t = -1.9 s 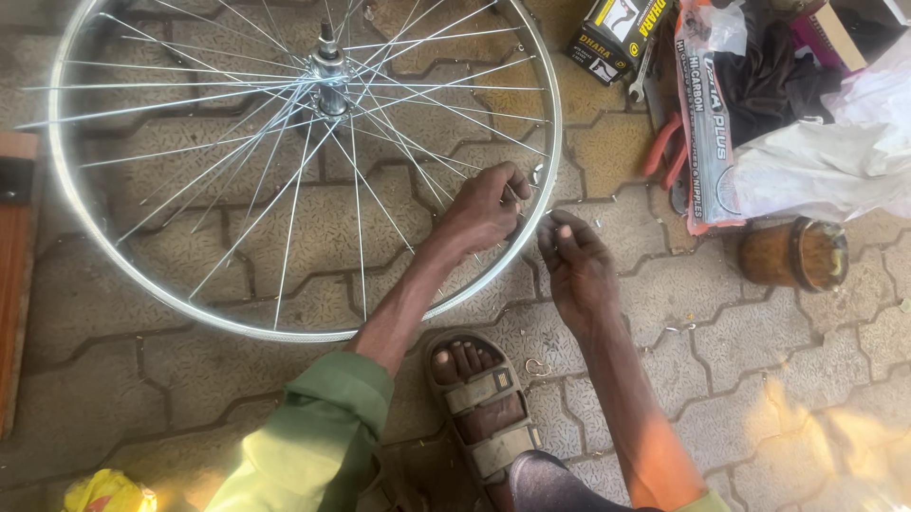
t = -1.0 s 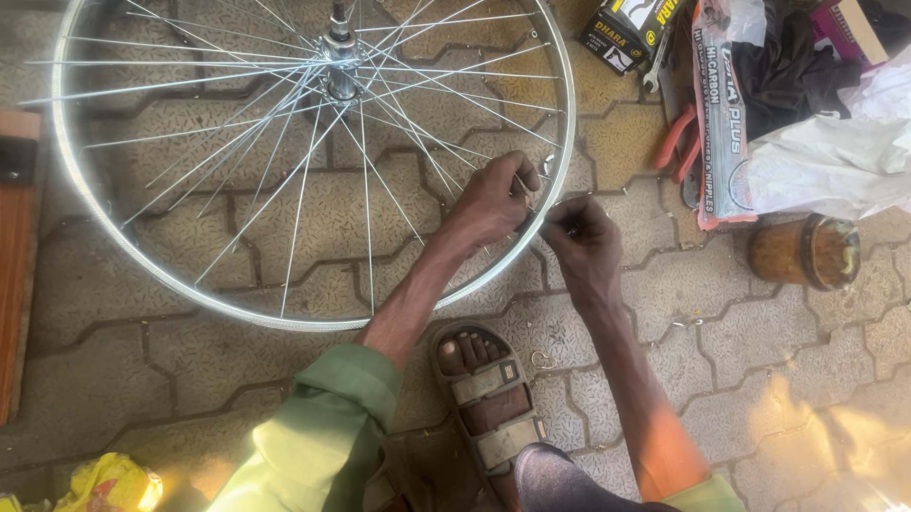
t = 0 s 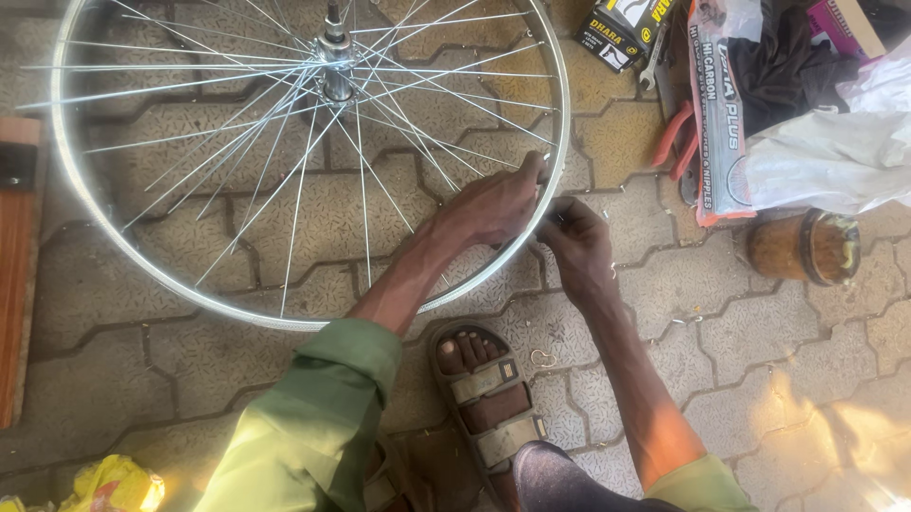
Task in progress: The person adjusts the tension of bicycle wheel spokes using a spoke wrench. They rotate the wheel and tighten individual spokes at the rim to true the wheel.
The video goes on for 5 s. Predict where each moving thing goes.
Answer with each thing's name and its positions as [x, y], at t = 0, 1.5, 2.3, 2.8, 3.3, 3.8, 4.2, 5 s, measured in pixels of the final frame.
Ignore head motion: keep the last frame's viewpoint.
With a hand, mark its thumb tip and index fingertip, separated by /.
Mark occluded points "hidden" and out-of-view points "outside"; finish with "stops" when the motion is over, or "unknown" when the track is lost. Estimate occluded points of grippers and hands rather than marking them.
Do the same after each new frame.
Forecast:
left hand: [530, 199]/[533, 178] [526, 202]/[531, 173] [505, 223]/[495, 218] [516, 224]/[510, 231] [528, 209]/[518, 214] [529, 206]/[523, 211] [527, 190]/[529, 185] [521, 209]/[527, 184]
right hand: [538, 223]/[539, 216] [540, 246]/[532, 244] [549, 208]/[542, 206] [546, 211]/[542, 207] [558, 195]/[556, 191] [559, 205]/[560, 198] [535, 225]/[542, 223] [532, 220]/[536, 213]

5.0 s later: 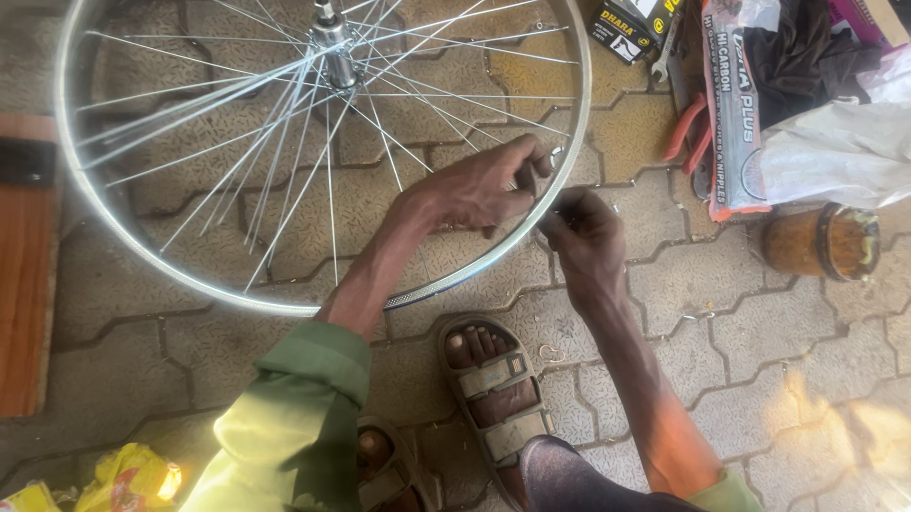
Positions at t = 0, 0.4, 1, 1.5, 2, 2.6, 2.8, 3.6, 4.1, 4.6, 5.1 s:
silver spoked bicycle wheel: [333, 70] [333, 67] [335, 71] [335, 70] [335, 71] [345, 77] [346, 79] [328, 103] stops
left hand: [530, 204]/[536, 179] [546, 190]/[553, 159] [540, 190]/[550, 137] [539, 189]/[542, 138] [543, 185]/[546, 144] [343, 74]/outside [322, 69]/[307, 19] [293, 110]/[289, 92] [282, 124]/[267, 106] [369, 140]/[369, 138] [355, 108]/[357, 121]
right hand: [541, 215]/[545, 208] [538, 214]/[546, 203] [539, 215]/[546, 207] [539, 214]/[545, 208] [541, 215]/[546, 208] [543, 214]/[546, 208] [550, 197]/[557, 193] [555, 104]/[564, 105] [554, 111]/[567, 113] stops

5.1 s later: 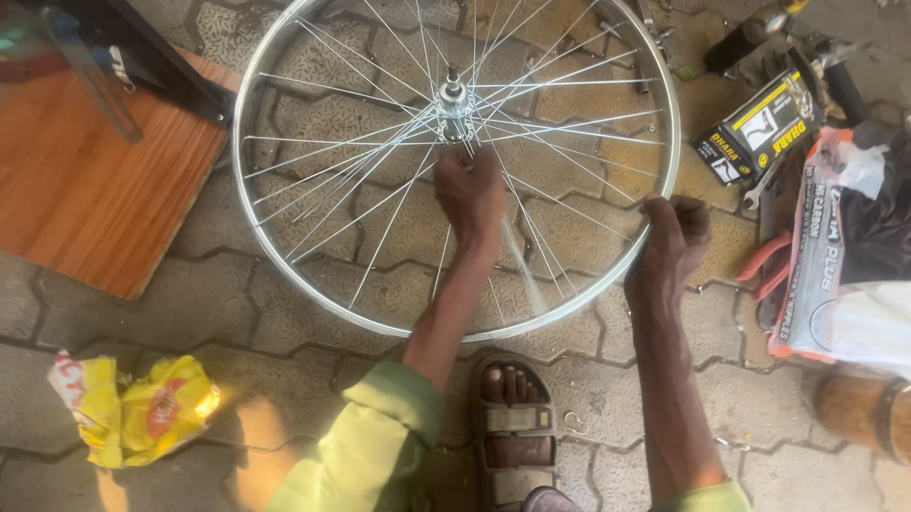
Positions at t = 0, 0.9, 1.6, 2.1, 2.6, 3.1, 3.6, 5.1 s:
left hand: [480, 145]/[476, 156] [537, 161]/[506, 171] [605, 271]/[595, 268] [595, 271]/[594, 259] [591, 267]/[592, 263] [588, 266]/[596, 259] stops
right hand: [651, 200]/[661, 205] [649, 203]/[658, 207] [641, 213]/[643, 215] [657, 273]/[649, 255] [631, 295]/[626, 281] [616, 289]/[616, 278] [598, 288]/[608, 285] [595, 291]/[601, 285]

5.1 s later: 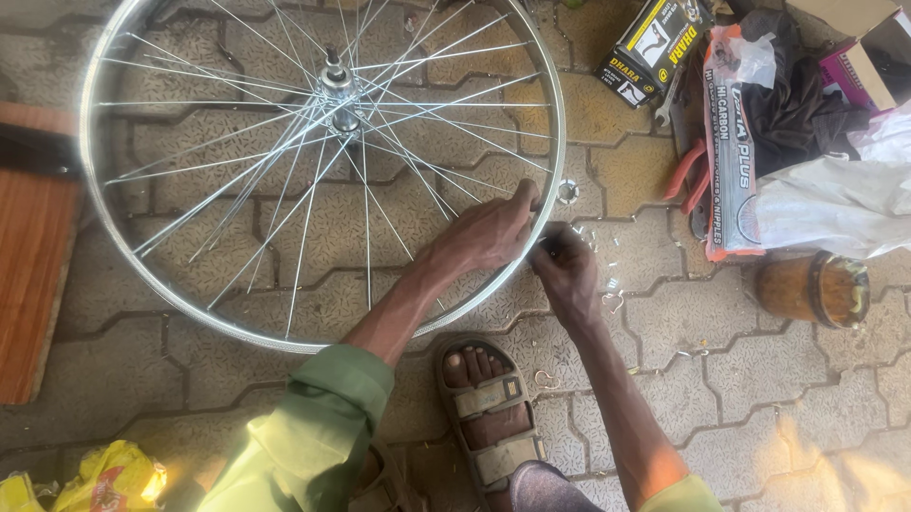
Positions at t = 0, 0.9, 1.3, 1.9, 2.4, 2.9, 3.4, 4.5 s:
silver spoked bicycle wheel: [332, 121] [334, 119] [333, 117] [334, 114] [333, 118] [335, 117] [335, 101] [333, 104]
left hand: [526, 227]/[528, 211] [523, 227]/[524, 202] [522, 225]/[528, 204] [516, 221]/[509, 221] [489, 208]/[492, 203] [508, 247]/[502, 252] [536, 201]/[531, 205] [527, 207]/[527, 195]
right hand: [534, 248]/[538, 240] [557, 252]/[548, 238] [527, 276]/[519, 274] [541, 230]/[534, 231] [545, 220]/[541, 223] [551, 214]/[548, 217] [574, 204]/[572, 195] [538, 233]/[550, 224]

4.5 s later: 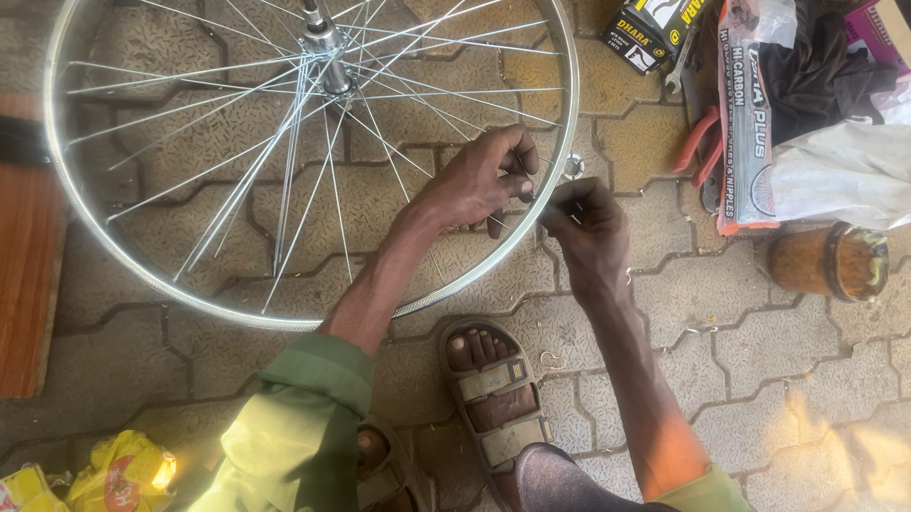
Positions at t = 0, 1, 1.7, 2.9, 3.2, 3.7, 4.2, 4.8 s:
silver spoked bicycle wheel: [322, 81] [324, 79] [327, 79] [334, 97] [341, 87] [361, 87] [372, 87] [364, 90]
left hand: [530, 185]/[529, 172] [531, 183]/[536, 164] [529, 189]/[536, 162] [384, 94]/[355, 21] [317, 81]/[287, 21] [329, 101]/[292, 64] [318, 98]/[305, 81] [322, 82]/[313, 55]
right hand: [542, 212]/[553, 203] [542, 207]/[544, 204] [542, 205]/[543, 205] [550, 191]/[541, 187] [531, 182]/[537, 165] [572, 120]/[572, 117] [572, 127]/[578, 114] [565, 140]/[570, 128]

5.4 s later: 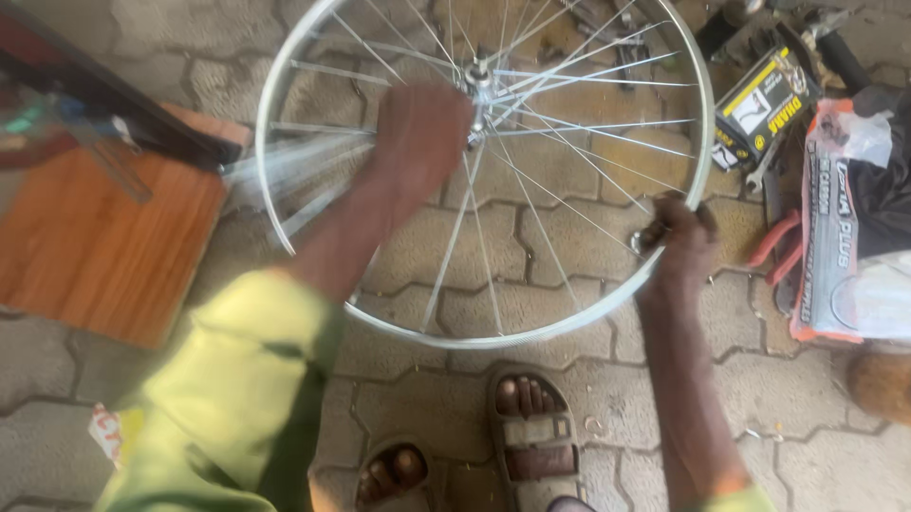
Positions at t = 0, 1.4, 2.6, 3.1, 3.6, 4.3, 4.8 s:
silver spoked bicycle wheel: [484, 135] [463, 147] [460, 148] [457, 145] [457, 141] [452, 134] [453, 132]
left hand: [444, 123]/[437, 118] [508, 173]/[506, 176] [476, 168]/[478, 158] [542, 179]/[530, 194] [559, 198]/[553, 193] [585, 271]/[585, 273] [600, 263]/[607, 267]
right hand: [655, 205]/[660, 199] [651, 188]/[650, 196] [652, 190]/[649, 196] [650, 192]/[650, 198] [661, 190]/[642, 202] [669, 211]/[662, 191] [656, 258]/[648, 260]

